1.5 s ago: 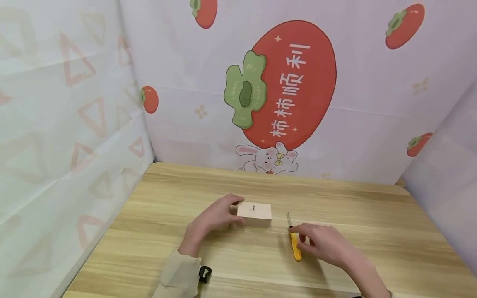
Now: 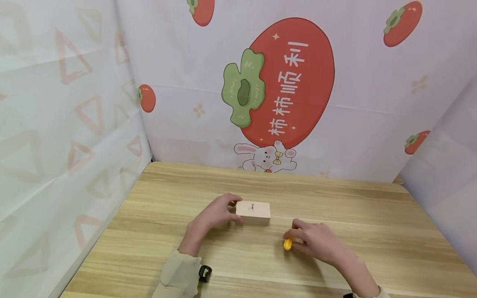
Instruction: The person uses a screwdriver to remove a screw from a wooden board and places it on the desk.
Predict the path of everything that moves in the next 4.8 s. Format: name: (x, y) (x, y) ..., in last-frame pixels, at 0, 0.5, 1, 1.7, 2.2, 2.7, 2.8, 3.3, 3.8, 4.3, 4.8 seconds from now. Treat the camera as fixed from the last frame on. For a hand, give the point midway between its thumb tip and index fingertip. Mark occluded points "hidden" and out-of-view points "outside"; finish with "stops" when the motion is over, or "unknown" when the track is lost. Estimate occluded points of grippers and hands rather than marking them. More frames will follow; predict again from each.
yellow-handled screwdriver: (289, 241) (287, 219) (278, 210) (262, 191) (254, 186) stops
right hand: (288, 246) (286, 222) (274, 206) (260, 188) (252, 182) stops

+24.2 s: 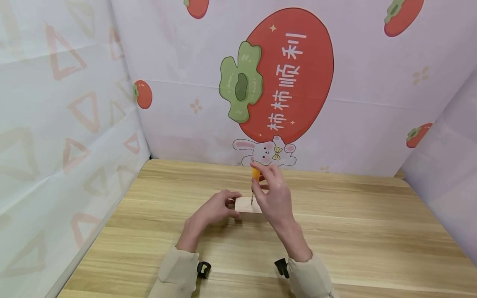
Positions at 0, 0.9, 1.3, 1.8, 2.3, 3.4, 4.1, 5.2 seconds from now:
yellow-handled screwdriver: (255, 180) (255, 180) (256, 180) (253, 180) (250, 182) (270, 191) (287, 198) (290, 223)
right hand: (251, 173) (251, 172) (252, 172) (249, 172) (245, 178) (266, 189) (284, 199) (289, 226)

